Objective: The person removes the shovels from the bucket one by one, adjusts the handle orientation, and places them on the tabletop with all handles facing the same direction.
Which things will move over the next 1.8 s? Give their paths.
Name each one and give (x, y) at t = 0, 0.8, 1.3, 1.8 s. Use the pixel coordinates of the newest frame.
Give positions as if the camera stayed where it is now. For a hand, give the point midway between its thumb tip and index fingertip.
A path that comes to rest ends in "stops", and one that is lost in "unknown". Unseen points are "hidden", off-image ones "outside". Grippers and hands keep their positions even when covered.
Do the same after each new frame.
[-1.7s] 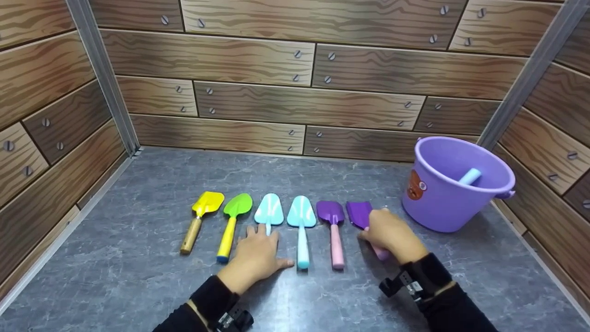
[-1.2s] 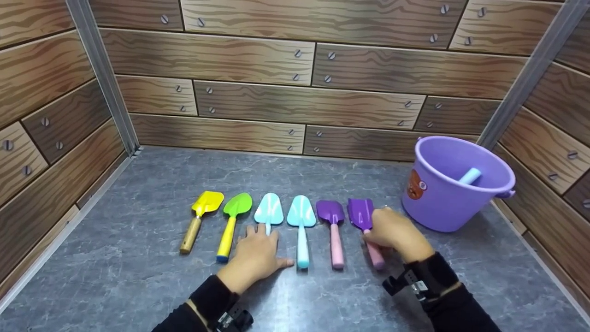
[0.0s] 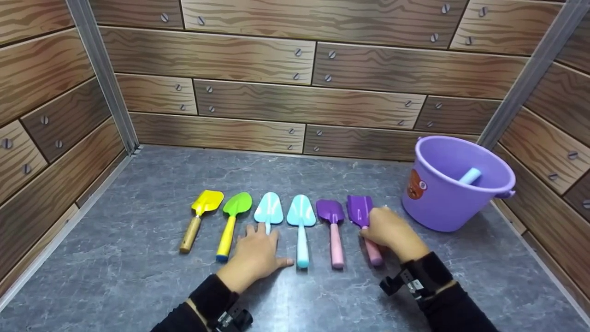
right hand: (372, 237) (383, 216) (398, 193) (432, 177)

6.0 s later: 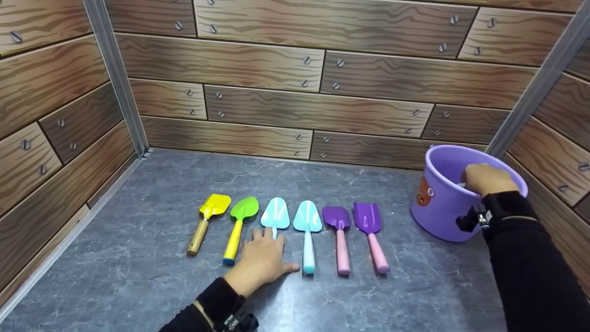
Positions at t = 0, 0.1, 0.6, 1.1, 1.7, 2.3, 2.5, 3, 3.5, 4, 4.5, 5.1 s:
light blue shovel: hidden (462, 183) (469, 169) (477, 155) (442, 155) (412, 186) (406, 196) (407, 203) (408, 216) (409, 219) (406, 223) (404, 234)

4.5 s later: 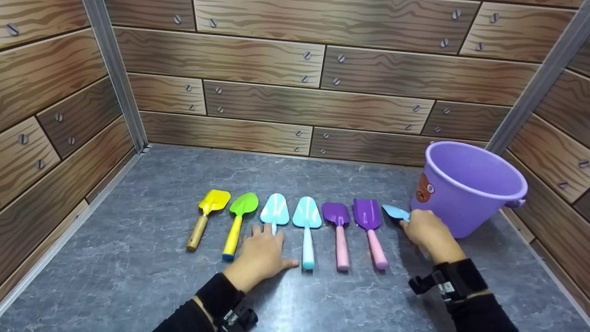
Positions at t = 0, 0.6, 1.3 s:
light blue shovel: (406, 219) (404, 231) (405, 231)

